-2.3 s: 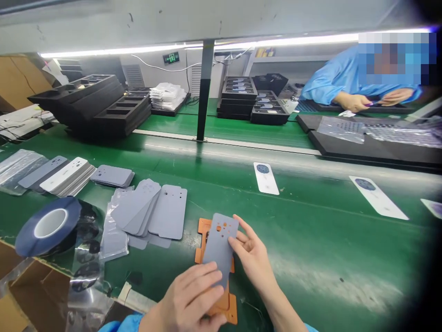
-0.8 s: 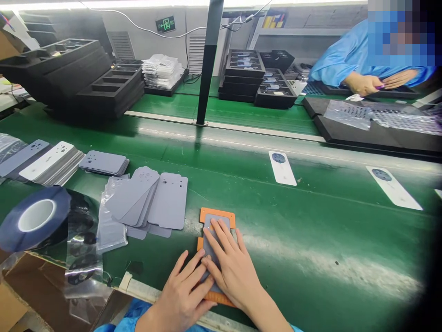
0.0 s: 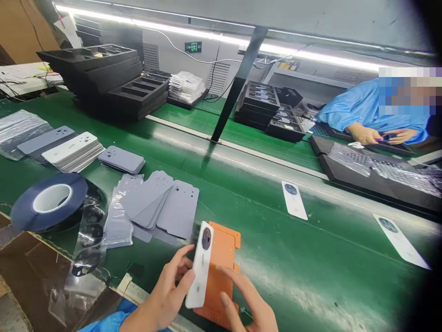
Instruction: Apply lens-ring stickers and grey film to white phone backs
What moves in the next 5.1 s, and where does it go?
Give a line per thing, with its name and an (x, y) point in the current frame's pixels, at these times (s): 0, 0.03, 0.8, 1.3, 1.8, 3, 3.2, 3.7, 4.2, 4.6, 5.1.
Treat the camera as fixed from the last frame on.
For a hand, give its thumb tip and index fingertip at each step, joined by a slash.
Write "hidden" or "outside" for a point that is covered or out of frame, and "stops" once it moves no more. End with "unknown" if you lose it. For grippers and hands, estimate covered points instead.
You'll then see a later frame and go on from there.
white phone back with grey inner side: (200, 265) (198, 264) (224, 175) (249, 181) stops
round black lens-ring sticker: hidden hidden hidden (105, 257) (127, 237) (213, 252) (221, 246) stops
left hand: (194, 273)/(197, 250) (193, 270)/(196, 249) (66, 256)/(65, 251) (95, 251)/(100, 236) (135, 250)/(130, 227) (194, 271)/(201, 257) (208, 279)/(213, 252) (215, 271)/(218, 242) (215, 268)/(219, 241) (212, 269)/(217, 242) (203, 258)/(209, 241)
right hand: (224, 295)/(218, 271) (221, 293)/(215, 270) (230, 175)/(232, 174) (214, 188)/(215, 188) (125, 257)/(126, 244) (218, 248)/(215, 244) (229, 243)/(224, 239) (231, 241)/(225, 238) (232, 243)/(224, 236) (236, 243)/(225, 237) (237, 241)/(229, 236)

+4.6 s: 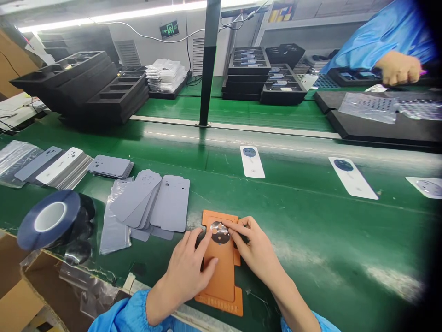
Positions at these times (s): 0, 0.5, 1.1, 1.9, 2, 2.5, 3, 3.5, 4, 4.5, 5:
white phone back with grey inner side: (172, 203) (172, 203) (183, 220) (220, 259) (220, 260) (219, 258) (221, 255) (216, 262) (194, 257) (180, 238) (184, 231)
left hand: (211, 257)/(212, 230) (197, 249)/(201, 231) (175, 244)/(191, 233) (214, 300)/(228, 281) (214, 300)/(228, 281) (222, 310)/(229, 282) (220, 309)/(230, 280) (200, 272)/(204, 260) (188, 252)/(190, 235) (160, 243)/(168, 224) (143, 249)/(161, 238)
right hand: (231, 228)/(222, 223) (231, 226)/(226, 222) (234, 226)/(229, 218) (233, 239)/(224, 221) (235, 239)/(224, 224) (223, 242)/(216, 222) (216, 255)/(213, 229) (227, 265)/(226, 239) (202, 274)/(195, 252) (192, 243)/(194, 226) (192, 241)/(195, 218)

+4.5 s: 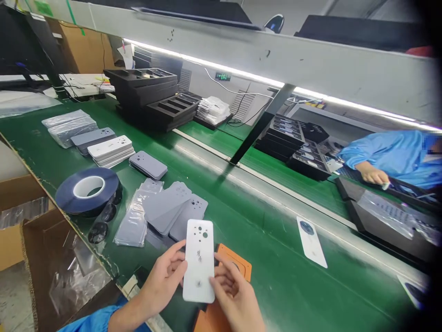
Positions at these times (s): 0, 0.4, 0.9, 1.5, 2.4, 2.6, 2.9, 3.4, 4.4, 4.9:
white phone back with grey inner side: (199, 261) (198, 256) (232, 321) (248, 301) (242, 285) (244, 287) (249, 299) (256, 307) (254, 207) (257, 212)
round black lens-ring sticker: (231, 273) (231, 273) (231, 273) hidden hidden hidden hidden hidden (246, 195) (262, 201)
left hand: (188, 258)/(189, 242) (167, 257)/(177, 252) (221, 321)/(218, 327) outside/(222, 319) (208, 329)/(221, 319) (207, 330)/(221, 320) (201, 331)/(222, 317) (211, 289)/(216, 275) unknown
right hand: (213, 272)/(212, 254) (221, 271)/(220, 248) (268, 330)/(244, 309) (252, 287)/(246, 270) (214, 290)/(227, 260) (213, 288)/(225, 260) (225, 298)/(238, 273) (219, 331)/(236, 295) (252, 212)/(254, 211) (242, 209)/(242, 209)

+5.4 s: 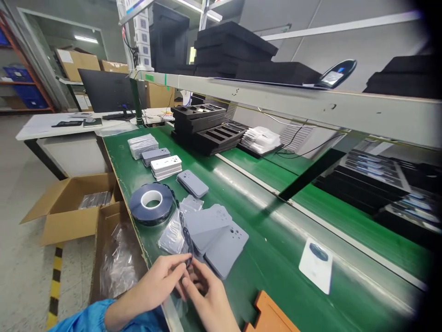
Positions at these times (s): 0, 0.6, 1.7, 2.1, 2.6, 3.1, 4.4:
round black lens-ring sticker: (189, 261) (184, 251) outside outside outside stops
left hand: (189, 266)/(193, 256) (181, 245)/(181, 250) outside outside/(274, 328) outside/(273, 325) outside/(270, 331) outside/(271, 331)
right hand: (181, 276)/(182, 259) (192, 275)/(188, 261) outside/(281, 325) outside/(283, 324) outside/(281, 325) outside/(282, 326) outside/(283, 327)

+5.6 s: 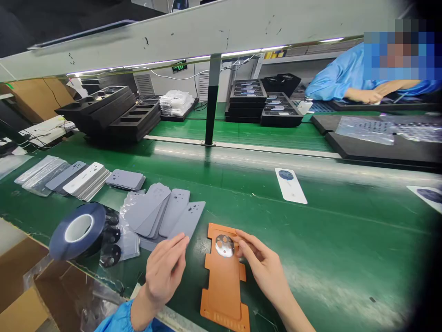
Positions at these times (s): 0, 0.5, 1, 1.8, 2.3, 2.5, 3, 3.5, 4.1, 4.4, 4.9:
white phone back with grey inner side: (184, 228) (227, 268) (225, 273) (223, 267) (221, 273) (217, 274) (190, 254) (227, 176) (232, 180) stops
round black lens-ring sticker: (225, 245) hidden hidden hidden hidden hidden (187, 228) (227, 166) (228, 171) stops
round black lens-ring sticker: hidden hidden hidden (110, 255) (110, 255) (110, 255) (110, 255) (102, 258) (131, 252) (136, 255) (122, 255)
left hand: (179, 252)/(188, 243) (233, 330)/(230, 293) (215, 314)/(226, 300) (220, 318)/(226, 295) (209, 308)/(217, 293) (199, 286)/(202, 264) (180, 259)/(183, 238) (97, 275)/(96, 264) (127, 268)/(132, 249) (138, 265)/(142, 251) (114, 257)/(123, 259)
right hand: (240, 240)/(233, 232) (238, 251)/(241, 224) (240, 257)/(230, 236) (209, 270)/(211, 241) (229, 284)/(231, 256) (224, 298)/(226, 263) (206, 266)/(209, 244) (232, 176)/(235, 174) (142, 261)/(142, 253) (131, 274)/(130, 263) (148, 266)/(141, 252)

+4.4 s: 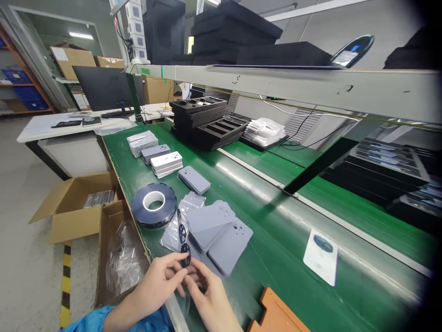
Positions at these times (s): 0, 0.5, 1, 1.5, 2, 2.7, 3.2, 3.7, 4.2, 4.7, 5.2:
white phone back with grey inner side: (231, 245) (231, 245) (231, 245) (231, 245) (231, 245) (231, 245) (231, 245) (231, 245) (231, 246) (239, 258) (255, 281)
round black lens-ring sticker: (185, 255) (177, 247) (231, 311) outside outside outside outside outside outside stops
left hand: (189, 269)/(190, 255) (176, 246)/(178, 252) (226, 302)/(228, 295) outside/(270, 322) outside/(279, 323) outside/(278, 324) outside/(276, 326) outside/(277, 327) (230, 279)/(251, 266) (236, 281)/(260, 283) (243, 295)/(268, 306)
right hand: (184, 275)/(180, 260) (195, 277)/(189, 255) (248, 311)/(240, 299) outside/(291, 331) outside/(292, 329) outside/(288, 323) outside/(288, 323) outside/(291, 325) outside/(311, 331) outside outside

